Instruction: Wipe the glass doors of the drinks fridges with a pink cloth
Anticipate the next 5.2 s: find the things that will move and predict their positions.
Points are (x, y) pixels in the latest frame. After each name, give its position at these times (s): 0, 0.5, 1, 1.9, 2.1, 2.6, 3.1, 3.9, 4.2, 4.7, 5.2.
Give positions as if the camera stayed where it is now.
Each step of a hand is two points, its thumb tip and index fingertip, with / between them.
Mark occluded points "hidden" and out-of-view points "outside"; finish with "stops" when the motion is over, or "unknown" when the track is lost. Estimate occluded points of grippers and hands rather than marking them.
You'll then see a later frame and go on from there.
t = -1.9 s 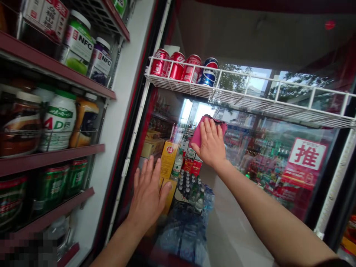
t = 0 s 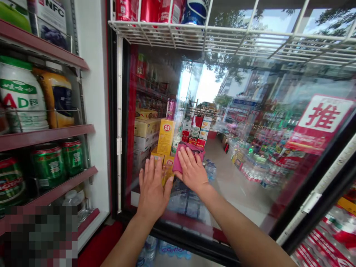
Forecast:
pink cleaning cloth: (188, 157) (193, 160) (190, 160) (262, 178) (230, 173) (266, 179) (272, 197) (297, 150) (283, 171) (271, 190) (296, 146)
left hand: (169, 177)/(160, 159) (181, 178)/(173, 158) (182, 180)/(173, 159) (216, 189)/(206, 166) (216, 190)/(207, 167) (224, 193)/(215, 170) (225, 197)/(218, 173) (225, 195)/(220, 171) (225, 197)/(220, 173) (227, 200)/(222, 175) (229, 188)/(226, 165)
right hand: (175, 171)/(178, 151) (186, 174)/(186, 155) (179, 172)/(179, 154) (240, 179)/(263, 168) (212, 182)/(220, 164) (243, 180)/(266, 168) (256, 191)/(289, 198) (273, 150)/(309, 139) (261, 169)/(296, 163) (251, 189)/(280, 185) (273, 153)/(294, 134)

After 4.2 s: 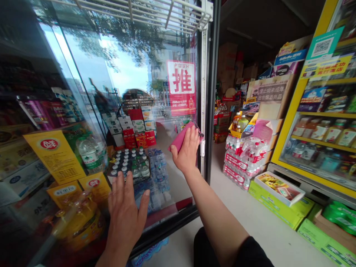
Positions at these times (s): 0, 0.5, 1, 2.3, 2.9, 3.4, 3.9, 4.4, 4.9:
pink cleaning cloth: (185, 139) (185, 157) (182, 115) (128, 102) (16, 105) outside outside (8, 95) (114, 93)
left hand: (146, 192)/(130, 173) (148, 193)/(133, 174) (143, 182)/(129, 163) unknown
right hand: (172, 145)/(189, 128) (174, 165)/(188, 150) (172, 127)/(177, 105) (117, 116)/(120, 85) (3, 136)/outside outside outside outside (104, 113)/(90, 75)

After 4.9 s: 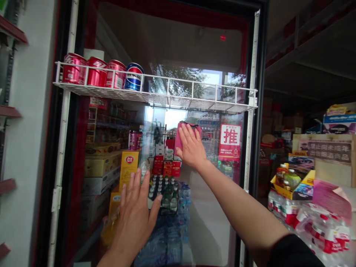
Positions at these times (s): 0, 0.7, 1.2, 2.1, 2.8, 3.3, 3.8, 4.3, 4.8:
pink cleaning cloth: (187, 138) (228, 144) (222, 143) (126, 139) (89, 183) (129, 191) (150, 190) (94, 190) (158, 188)
left hand: (157, 195)/(148, 172) (178, 194)/(172, 171) (164, 193)/(156, 171) (93, 204)/(72, 182) (55, 245)/(31, 225) (88, 240)/(70, 218) (93, 244)/(75, 222) (80, 248)/(61, 226) (127, 236)/(113, 211)
right hand: (177, 148)/(179, 129) (219, 150)/(226, 133) (209, 147)/(222, 132) (111, 151)/(114, 130) (64, 206)/(67, 181) (115, 210)/(114, 188) (137, 204)/(140, 183) (77, 212)/(74, 192) (145, 205)/(146, 183)

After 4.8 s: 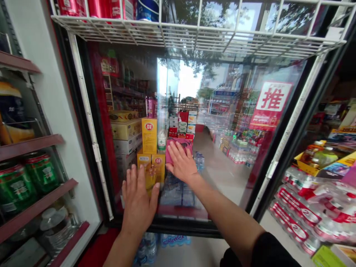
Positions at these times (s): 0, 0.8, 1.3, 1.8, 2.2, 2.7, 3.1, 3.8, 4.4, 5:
pink cleaning cloth: (179, 151) (252, 156) (261, 120) (221, 105) (165, 100) (114, 123) (144, 131) (187, 221) (190, 248) (180, 253)
left hand: (156, 184)/(142, 165) (189, 180)/(178, 160) (187, 172)/(178, 153) (173, 171)/(163, 154) (144, 171)/(129, 155) (112, 172)/(91, 157) (133, 173)/(117, 156) (173, 205)/(174, 211) (199, 251)/(193, 240) (179, 233)/(177, 240)
right hand: (167, 164)/(167, 146) (239, 161)/(254, 146) (246, 124)/(265, 105) (207, 114)/(219, 92) (152, 111)/(155, 87) (103, 139)/(96, 118) (136, 144)/(129, 128) (193, 204)/(183, 206) (194, 229)/(184, 242) outside/(182, 237)

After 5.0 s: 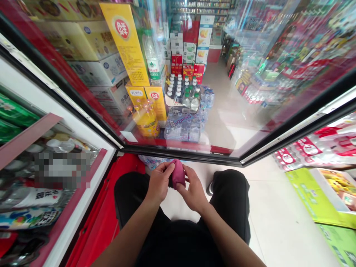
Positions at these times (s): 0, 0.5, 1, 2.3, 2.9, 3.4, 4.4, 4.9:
pink cleaning cloth: (177, 174) (175, 175) (179, 181) (179, 172) (172, 172) (57, 58) (23, 27) (65, 64)
left hand: (176, 163)/(174, 166) (170, 160)/(168, 166) (169, 168)/(168, 173) (170, 171)/(168, 162) (156, 170)/(159, 165) (31, 61)/outside (71, 59)/(18, 17) (86, 75)/(27, 40)
right hand: (177, 185)/(180, 164) (180, 179)/(176, 170) (193, 163)/(191, 169) (186, 176)/(195, 159) (184, 171)/(180, 168) (94, 61)/(90, 42) (48, 45)/(51, 43) (75, 93)/(57, 80)

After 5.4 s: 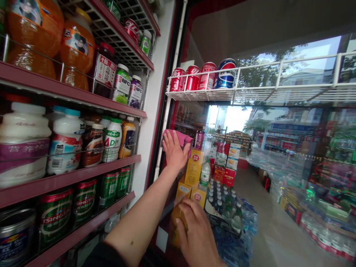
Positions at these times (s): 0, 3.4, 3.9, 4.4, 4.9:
pink cleaning cloth: (177, 142) outside outside outside outside
left hand: (188, 145)/(174, 131) outside outside outside outside

